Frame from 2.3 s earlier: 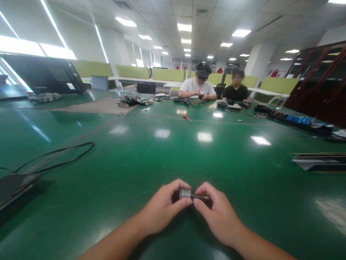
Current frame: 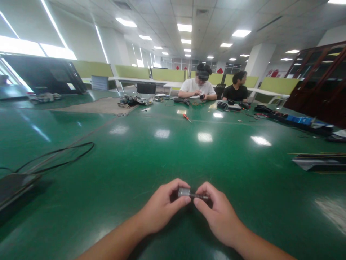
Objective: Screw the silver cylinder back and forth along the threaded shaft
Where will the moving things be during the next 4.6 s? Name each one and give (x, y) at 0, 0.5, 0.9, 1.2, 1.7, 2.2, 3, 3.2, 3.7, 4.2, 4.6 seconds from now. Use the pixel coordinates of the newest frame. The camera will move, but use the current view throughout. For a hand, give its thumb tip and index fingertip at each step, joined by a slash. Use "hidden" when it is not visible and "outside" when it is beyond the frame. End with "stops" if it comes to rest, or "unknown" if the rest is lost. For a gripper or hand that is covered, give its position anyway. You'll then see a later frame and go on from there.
left hand: (190, 198)/(190, 194) (190, 197)/(190, 193) (190, 196)/(190, 191) (190, 196)/(191, 191) (189, 196)/(190, 190) (188, 195)/(189, 189) (188, 195)/(189, 189) (187, 194)/(189, 189) (187, 193)/(188, 187) stops
right hand: (196, 199)/(197, 203) (196, 199)/(198, 203) (197, 199)/(198, 203) (197, 197)/(199, 202) (197, 197)/(199, 202) (197, 196)/(199, 201) stops

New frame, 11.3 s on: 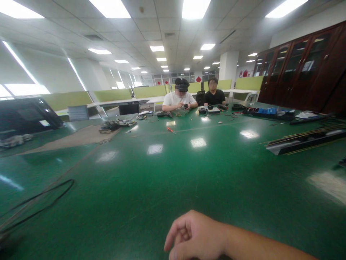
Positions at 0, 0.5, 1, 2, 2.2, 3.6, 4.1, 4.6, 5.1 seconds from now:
silver metal cylinder: hidden (174, 198) (173, 205) (171, 202) stops
dark threaded shaft: hidden (179, 190) (188, 204) (186, 201) stops
right hand: outside/(166, 254) (192, 204)/(188, 183) (190, 213)/(182, 200) (184, 214)/(179, 203) (182, 211)/(178, 192) (180, 209)/(181, 206) stops

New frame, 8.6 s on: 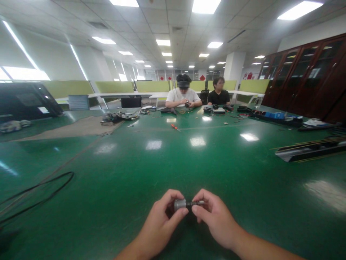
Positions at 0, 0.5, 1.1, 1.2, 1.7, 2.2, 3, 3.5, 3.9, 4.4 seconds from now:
left hand: (186, 208)/(184, 204) (184, 207)/(183, 204) (185, 207)/(183, 203) (185, 206)/(183, 204) (184, 205)/(182, 203) (184, 205)/(183, 202) (182, 203)/(181, 201) stops

